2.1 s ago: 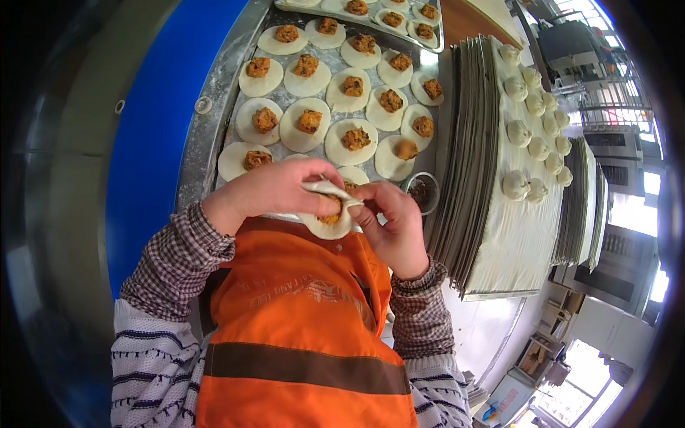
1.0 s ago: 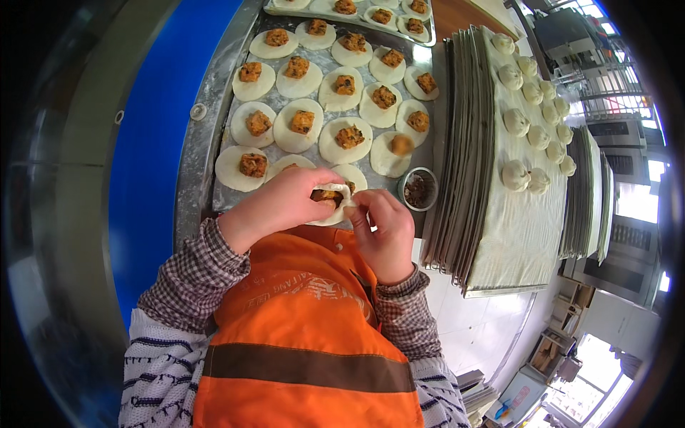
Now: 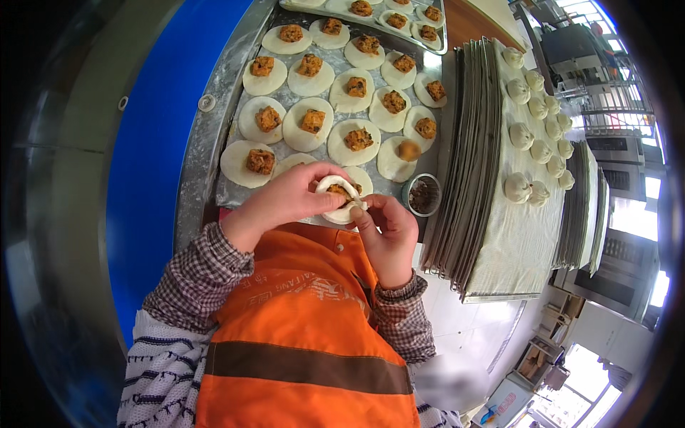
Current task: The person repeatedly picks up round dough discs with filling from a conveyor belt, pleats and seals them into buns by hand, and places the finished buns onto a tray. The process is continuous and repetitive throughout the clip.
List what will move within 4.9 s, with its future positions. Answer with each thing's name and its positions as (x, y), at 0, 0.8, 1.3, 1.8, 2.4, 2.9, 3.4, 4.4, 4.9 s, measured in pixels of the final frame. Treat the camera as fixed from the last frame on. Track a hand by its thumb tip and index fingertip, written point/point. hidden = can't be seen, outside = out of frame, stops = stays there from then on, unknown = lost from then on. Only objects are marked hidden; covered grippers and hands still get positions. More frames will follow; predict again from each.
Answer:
pleated dough bun with filling: (339, 199) (336, 198) (322, 209) (324, 211) (324, 213) (331, 215) (325, 218) (345, 186) (356, 187)
left hand: (338, 200)/(350, 181) (331, 180)/(344, 180) (323, 167)/(334, 193) (328, 185)/(340, 195) (346, 207)/(346, 199) (342, 187)/(344, 193) (336, 177)/(345, 207) (345, 141)/(361, 178) (361, 146)/(373, 179)
right hand: (352, 214)/(360, 200) (348, 206)/(353, 200) (340, 215)/(344, 200) (340, 217)/(344, 208) (341, 223)/(345, 214) (349, 227)/(356, 214) (341, 245)/(347, 216) (412, 199)/(414, 198) (423, 199)/(425, 198)

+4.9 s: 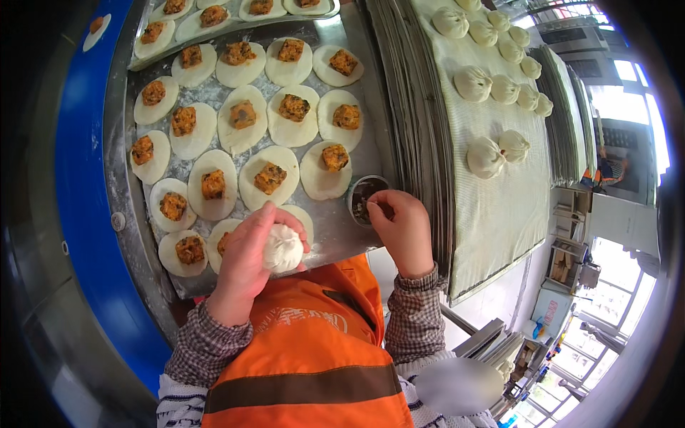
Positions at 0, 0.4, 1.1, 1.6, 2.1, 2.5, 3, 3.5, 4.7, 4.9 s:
pleated dough bun with filling: (281, 248) (347, 239) (361, 227) (543, 166) (537, 147) stops
dough disc with filling: hidden hidden hidden hidden (45, 145) (61, 172) (79, 217) (94, 264) (332, 234) (332, 234)
left hand: (265, 202)/(296, 229) (350, 190)/(362, 223) (363, 180)/(383, 185) (383, 176)/(416, 167) (100, 277)/(110, 268) (65, 157)/(59, 170) (73, 207)/(77, 207) (84, 258)/(86, 246) (192, 212)/(190, 191) (73, 166)/(65, 162)
right hand: (374, 205)/(375, 202) (380, 242)/(383, 235) (379, 267)/(413, 214) (531, 178)/(551, 157) (529, 141)/(544, 127) (553, 186)/(559, 170) (478, 222)/(483, 199) (355, 249)/(362, 225) (381, 263)/(379, 245) (375, 261)/(372, 246)

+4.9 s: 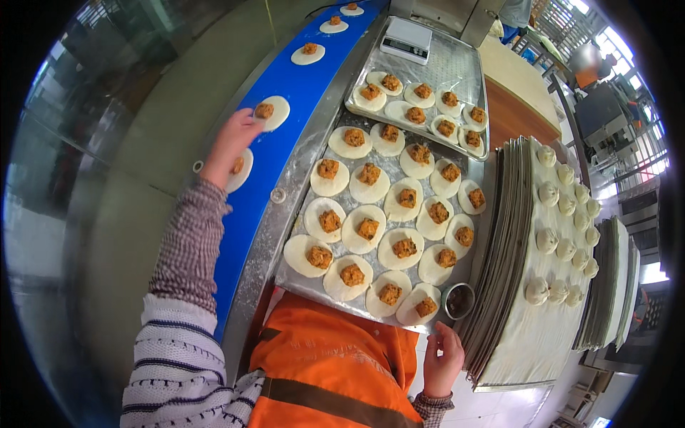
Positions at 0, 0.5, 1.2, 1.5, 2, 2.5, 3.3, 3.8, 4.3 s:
dough disc with filling: (272, 112) (251, 150) (367, 244) (397, 201) (416, 68) (401, 72) stops
dough disc with filling: (334, 26) (334, 26) (334, 26) (334, 26) (334, 26) (280, 93) (314, 96) (439, 76) (438, 89)
dough disc with filling: hidden hidden (342, 11) (342, 11) (342, 11) (342, 11) (342, 11) (342, 11) (274, 103)
left hand: (266, 126)/(253, 115) (254, 150)/(245, 147) (346, 217)/(362, 217) (398, 187)/(401, 185) (286, 77)/(284, 76) (281, 101)/(268, 101) (305, 99)/(305, 94) (314, 53)/(299, 46) (269, 105)/(260, 103)
right hand: (436, 340)/(441, 327) (426, 326)/(429, 314) (409, 272)/(422, 242) (403, 202)/(404, 188) (418, 67)/(421, 63) (399, 66)/(411, 59) (330, 95)/(320, 99) (437, 66)/(439, 65) (435, 80)/(448, 73)

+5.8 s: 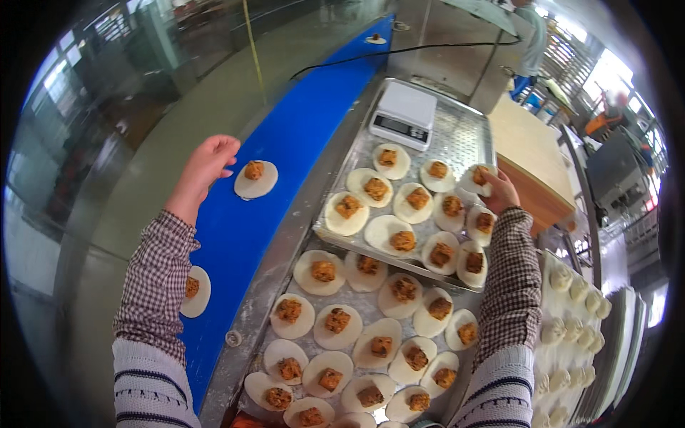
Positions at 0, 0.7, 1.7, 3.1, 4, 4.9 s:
dough disc with filling: (478, 179) (483, 196) stops
dough wrapper with filling: (256, 179) (231, 233) outside outside stops
left hand: (241, 144)/(241, 148) (232, 225)/(225, 225) outside outside outside outside
right hand: (485, 170)/(482, 164) (496, 200)/(505, 183) outside outside outside outside

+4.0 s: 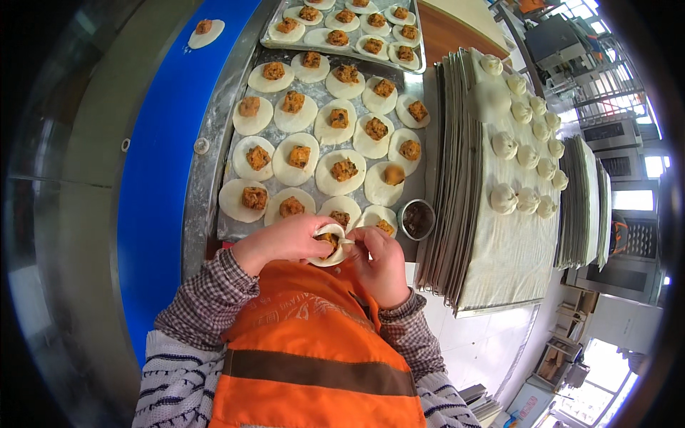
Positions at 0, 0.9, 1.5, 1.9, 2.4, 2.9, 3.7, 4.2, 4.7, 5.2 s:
dough wrapper with filling: (329, 244) (327, 240) (335, 230) (324, 233) (322, 237) (316, 243) (318, 244) (318, 245) (322, 249) (325, 249)
left hand: (333, 249)/(341, 237) (331, 239)/(344, 223) (326, 206)/(344, 208) (317, 201)/(332, 221) (312, 209)/(334, 218) (310, 216)/(331, 227) (329, 239)/(338, 230) (327, 229)/(338, 229) (326, 204)/(345, 236) (334, 208)/(341, 238)
right hand: (347, 246)/(351, 233) (345, 242)/(350, 231) (349, 234)/(354, 227) (335, 246)/(343, 228) (337, 247)/(345, 233) (332, 251)/(340, 239) (335, 255)/(341, 244) (335, 254)/(340, 247) (340, 262)/(341, 249) (333, 266)/(337, 247)

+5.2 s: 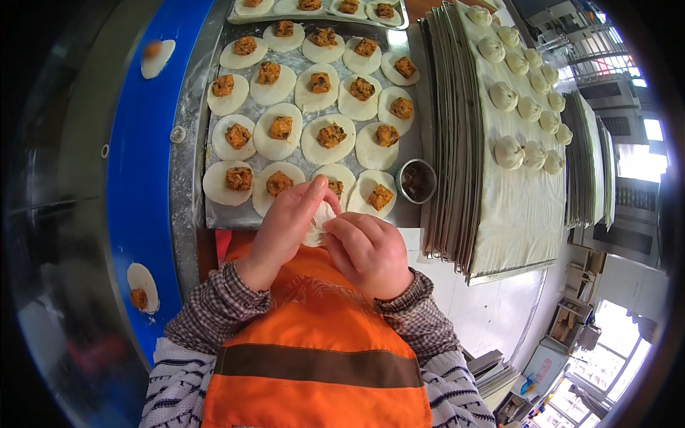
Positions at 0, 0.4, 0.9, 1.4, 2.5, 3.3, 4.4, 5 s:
dough wrapper with filling: (319, 224) (327, 233) (322, 241) (327, 222) (340, 212) (378, 209) (420, 238) (432, 227)
left hand: (322, 177)/(335, 210) (333, 182)/(351, 216) (338, 192)/(349, 226) (327, 183)/(341, 202) (334, 169)/(354, 200) (381, 164)/(393, 198) (418, 180)/(444, 200) (431, 179)/(437, 171)
right hand: (328, 241)/(330, 220) (337, 247)/(341, 230) (341, 256)/(331, 230) (343, 229)/(349, 218) (417, 193)/(418, 186) (413, 207)/(418, 202) (423, 273)/(454, 241) (412, 257)/(458, 207)

